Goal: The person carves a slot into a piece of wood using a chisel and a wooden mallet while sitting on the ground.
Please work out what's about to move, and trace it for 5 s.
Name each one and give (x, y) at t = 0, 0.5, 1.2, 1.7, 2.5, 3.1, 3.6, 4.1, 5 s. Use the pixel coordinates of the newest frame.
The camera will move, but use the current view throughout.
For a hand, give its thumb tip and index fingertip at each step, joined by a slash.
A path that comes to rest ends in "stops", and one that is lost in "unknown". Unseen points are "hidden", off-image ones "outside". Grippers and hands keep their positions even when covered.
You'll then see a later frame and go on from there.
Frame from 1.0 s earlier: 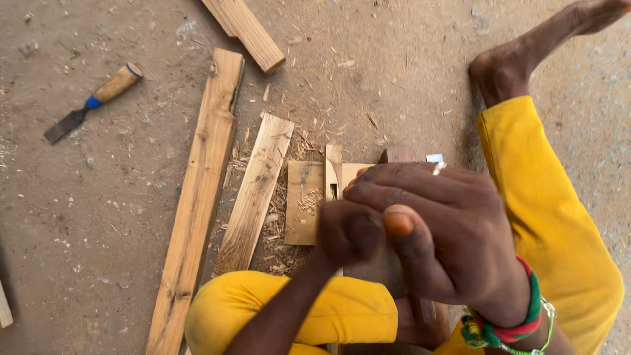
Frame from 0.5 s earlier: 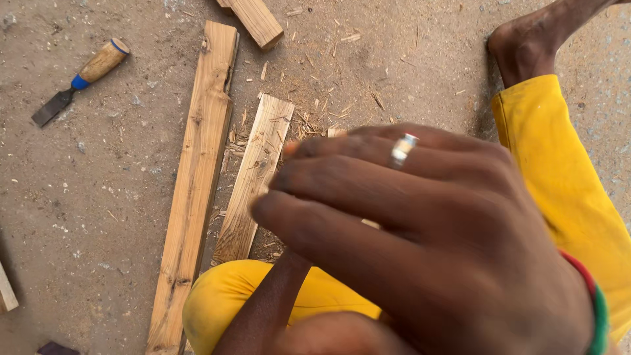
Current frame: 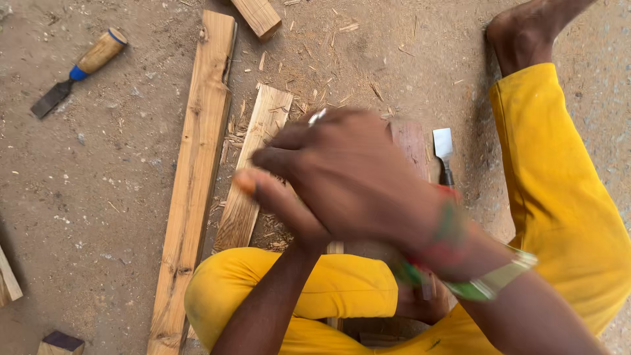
narrow chisel with dark wooden handle: (344, 207) (340, 199) (315, 201) (334, 137) hidden hidden hidden hidden (319, 185)
left hand: (354, 191)/(359, 200) (375, 201)/(363, 182) (351, 163)/(338, 188) (347, 152)/(332, 175) (367, 195)/(352, 194) (370, 192)/(388, 174) (344, 191)/(371, 164) (376, 205)/(367, 186) (356, 164)/(341, 186)
right hand: (202, 185)/(274, 177) (344, 181)/(334, 163) (376, 145)/(363, 122) (395, 60)/(381, 79) (317, 207)/(316, 167) (268, 179)/(293, 182) (275, 208)/(317, 206) (343, 219)/(333, 188) (390, 200)/(387, 199)

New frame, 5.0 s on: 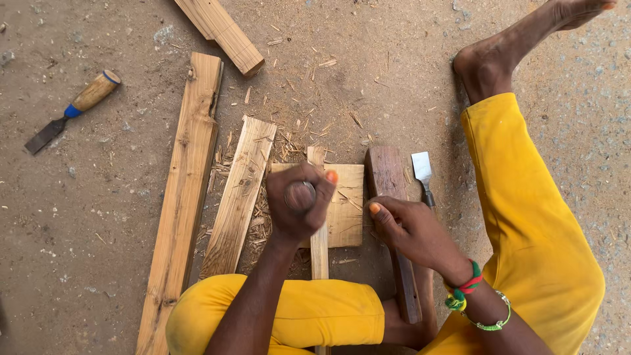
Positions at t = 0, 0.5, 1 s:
narrow chisel with dark wooden handle: (301, 196) (417, 255) (443, 254)
left hand: (335, 176)/(322, 197) (431, 334)/(448, 333) (311, 215)/(304, 195)
right hand: (373, 211)/(372, 211) (397, 219)/(382, 215) (444, 207)/(419, 216)

